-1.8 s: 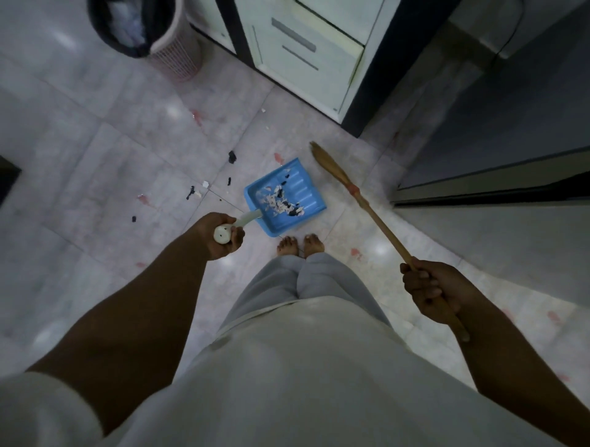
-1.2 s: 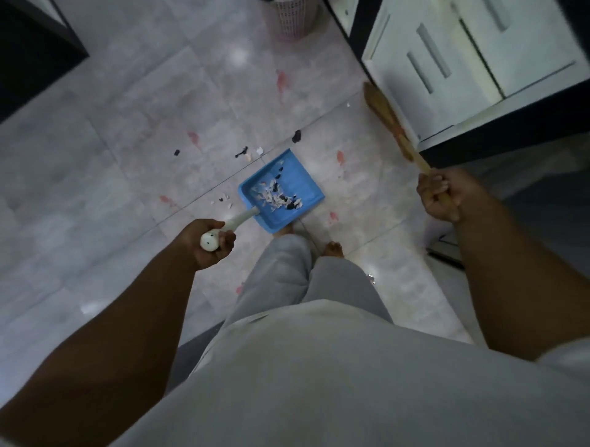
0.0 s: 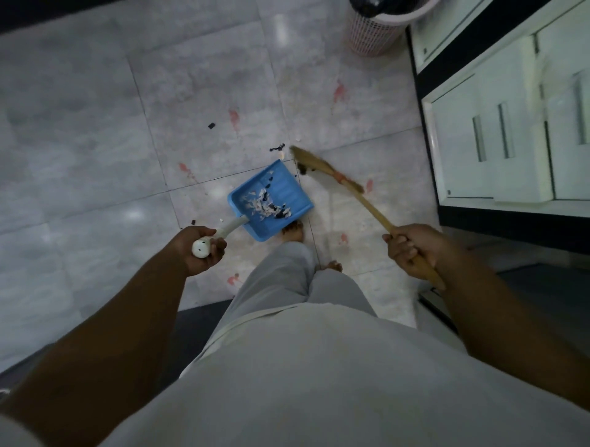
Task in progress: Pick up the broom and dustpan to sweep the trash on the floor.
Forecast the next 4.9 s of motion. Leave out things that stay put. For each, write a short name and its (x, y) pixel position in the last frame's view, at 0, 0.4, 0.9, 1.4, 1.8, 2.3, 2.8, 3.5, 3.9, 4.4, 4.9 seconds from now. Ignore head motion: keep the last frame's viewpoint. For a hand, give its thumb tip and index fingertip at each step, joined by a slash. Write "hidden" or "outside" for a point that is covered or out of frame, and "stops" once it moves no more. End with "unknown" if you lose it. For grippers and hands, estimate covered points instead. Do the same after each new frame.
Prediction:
blue dustpan with white handle: (268, 202) (246, 211) (235, 221) (239, 222) (237, 222) (218, 218) (197, 218) (222, 240) (223, 259) (226, 269) (232, 285)
straw broom with wooden handle: (364, 202) (350, 163) (315, 207) (360, 219) (335, 252) (321, 188) (234, 78) (205, 115) (200, 125) (232, 182) (131, 207)
left hand: (215, 235)/(224, 242) (199, 251)/(211, 257) (198, 258)/(208, 264) (200, 260)/(212, 266) (199, 261)/(210, 266) (177, 268)/(189, 270) (181, 287)/(197, 284) (242, 300)/(251, 291) (246, 310)/(254, 300) (255, 316)/(263, 307) (273, 327)/(277, 315)
right hand: (390, 234)/(389, 238) (379, 190)/(376, 195) (348, 229)/(346, 234) (390, 260)/(387, 266) (384, 293)/(381, 301) (373, 220)/(368, 230) (279, 80)/(275, 84) (246, 88)/(244, 90) (240, 102)/(237, 108) (266, 147)/(265, 150) (156, 176)/(153, 182)

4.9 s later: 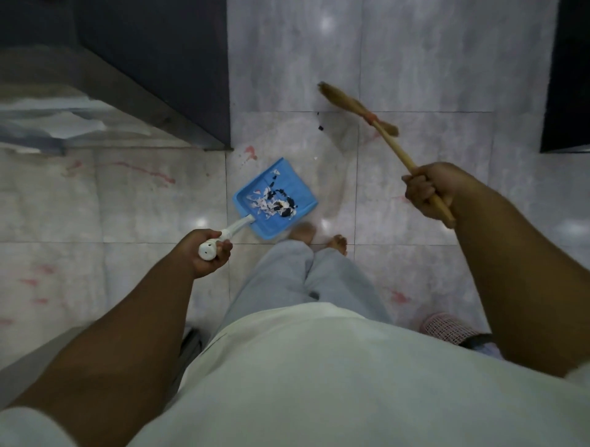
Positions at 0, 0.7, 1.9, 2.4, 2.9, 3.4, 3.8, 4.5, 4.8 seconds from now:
blue dustpan with white handle: (273, 201) (259, 208) (244, 221) (229, 239) (233, 288) (226, 330) (192, 334) (100, 339) (26, 329)
straw broom with wooden handle: (390, 142) (364, 222) (304, 238) (342, 214) (346, 225) (293, 245) (219, 261) (64, 252) outside
left hand: (223, 237)/(233, 241) (217, 247)/(225, 249) (208, 264)/(219, 265) (195, 294)/(205, 293) (214, 358)/(226, 349) (223, 399)/(233, 387) (202, 400)/(213, 386) (125, 397)/(133, 381) (59, 385)/(68, 369)
right hand: (411, 177)/(409, 177) (407, 267)/(403, 271) (349, 268)/(347, 273) (393, 249)/(391, 255) (399, 242)/(399, 253) (348, 246)/(349, 259) (276, 252)/(276, 263) (109, 228)/(101, 236) (11, 202)/outside

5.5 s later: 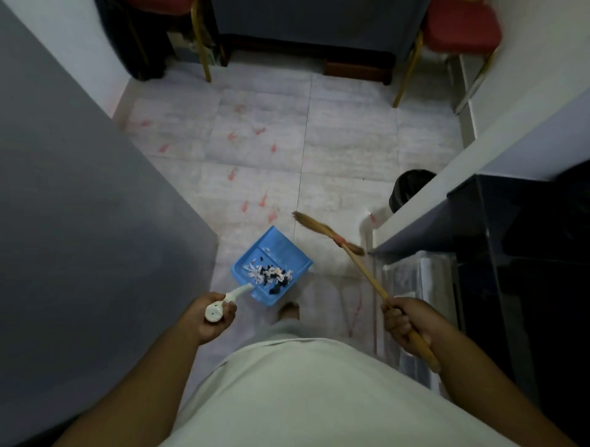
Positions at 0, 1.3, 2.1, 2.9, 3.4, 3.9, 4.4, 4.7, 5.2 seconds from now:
blue dustpan with white handle: (270, 267) (329, 78) (351, 91) (364, 62) (396, 34) (433, 20) (467, 26) (475, 25) (476, 12)
straw broom with wooden handle: (360, 267) (394, 88) (387, 107) (414, 72) (444, 44) (458, 29) (482, 38) (477, 32) (428, 10)
left hand: (225, 295)/(234, 298) (292, 79)/(295, 86) (326, 80)/(324, 87) (332, 48)/(332, 56) (365, 18)/(366, 27) outside/(404, 10) (448, 1)/(444, 8) outside/(462, 4) outside
right hand: (386, 300)/(387, 304) (397, 109)/(401, 102) (378, 120)/(381, 112) (408, 93)/(411, 83) (434, 62)/(436, 52) (443, 40)/(444, 28) (463, 46)/(465, 35) (453, 34)/(456, 23) (403, 2)/outside

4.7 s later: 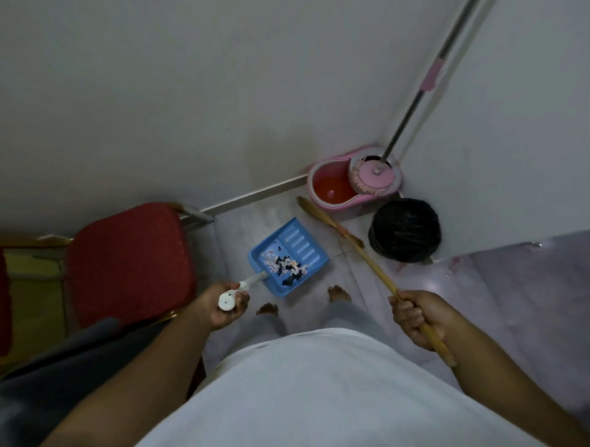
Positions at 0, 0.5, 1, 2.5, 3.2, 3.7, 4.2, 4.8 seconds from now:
blue dustpan with white handle: (286, 259) (292, 268) (341, 275) (412, 245) (443, 248) (445, 245) (458, 261) (497, 380)
straw broom with wooden handle: (368, 260) (380, 357) (410, 437) (416, 425) (418, 427) (418, 425) (426, 433) outside
left hand: (238, 290)/(246, 293) (243, 269)/(249, 273) (276, 277)/(285, 276) (355, 266)/(356, 256) (354, 286)/(367, 255) (354, 285)/(367, 254) (354, 296)/(370, 262) (402, 361)/(427, 364)
right hand: (395, 296)/(394, 301) (385, 414)/(380, 420) outside outside outside outside outside outside

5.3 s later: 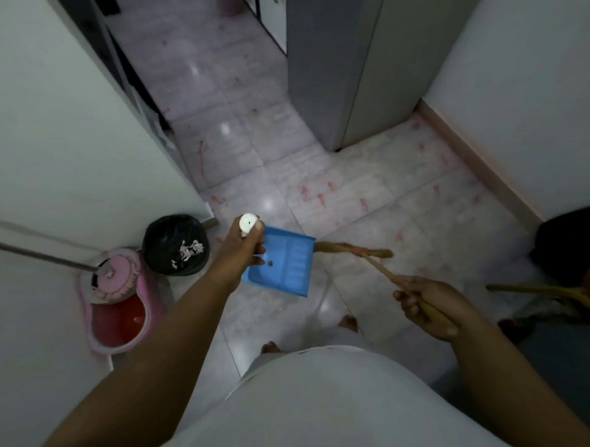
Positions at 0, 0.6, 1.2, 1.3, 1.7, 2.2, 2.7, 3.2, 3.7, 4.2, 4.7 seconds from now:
blue dustpan with white handle: (277, 261) (391, 219) (461, 187) (473, 181) (544, 174) outside outside outside outside outside outside
straw broom with wooden handle: (380, 267) (503, 267) outside outside outside outside outside outside outside outside outside
left hand: (268, 223)/(264, 223) (371, 186)/(366, 180) (473, 152)/(471, 146) (489, 146)/(486, 142) (561, 137)/(564, 131) outside outside outside outside outside outside
right hand: (403, 284)/(393, 281) (504, 256)/(498, 253) outside outside outside outside outside outside outside outside outside

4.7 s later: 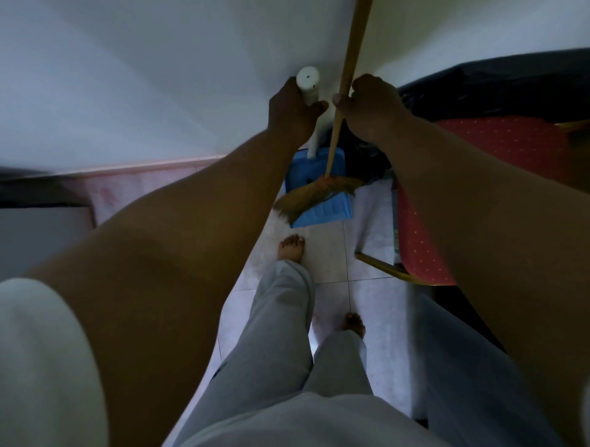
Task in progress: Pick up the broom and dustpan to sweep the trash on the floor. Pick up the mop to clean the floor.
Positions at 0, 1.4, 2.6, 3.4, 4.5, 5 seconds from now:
blue dustpan with white handle: (315, 175) outside hidden hidden hidden hidden
straw broom with wooden handle: (337, 124) outside hidden hidden hidden hidden
left hand: (324, 102)/(302, 84) outside outside outside outside outside
right hand: (333, 90)/(352, 92) outside outside outside outside outside

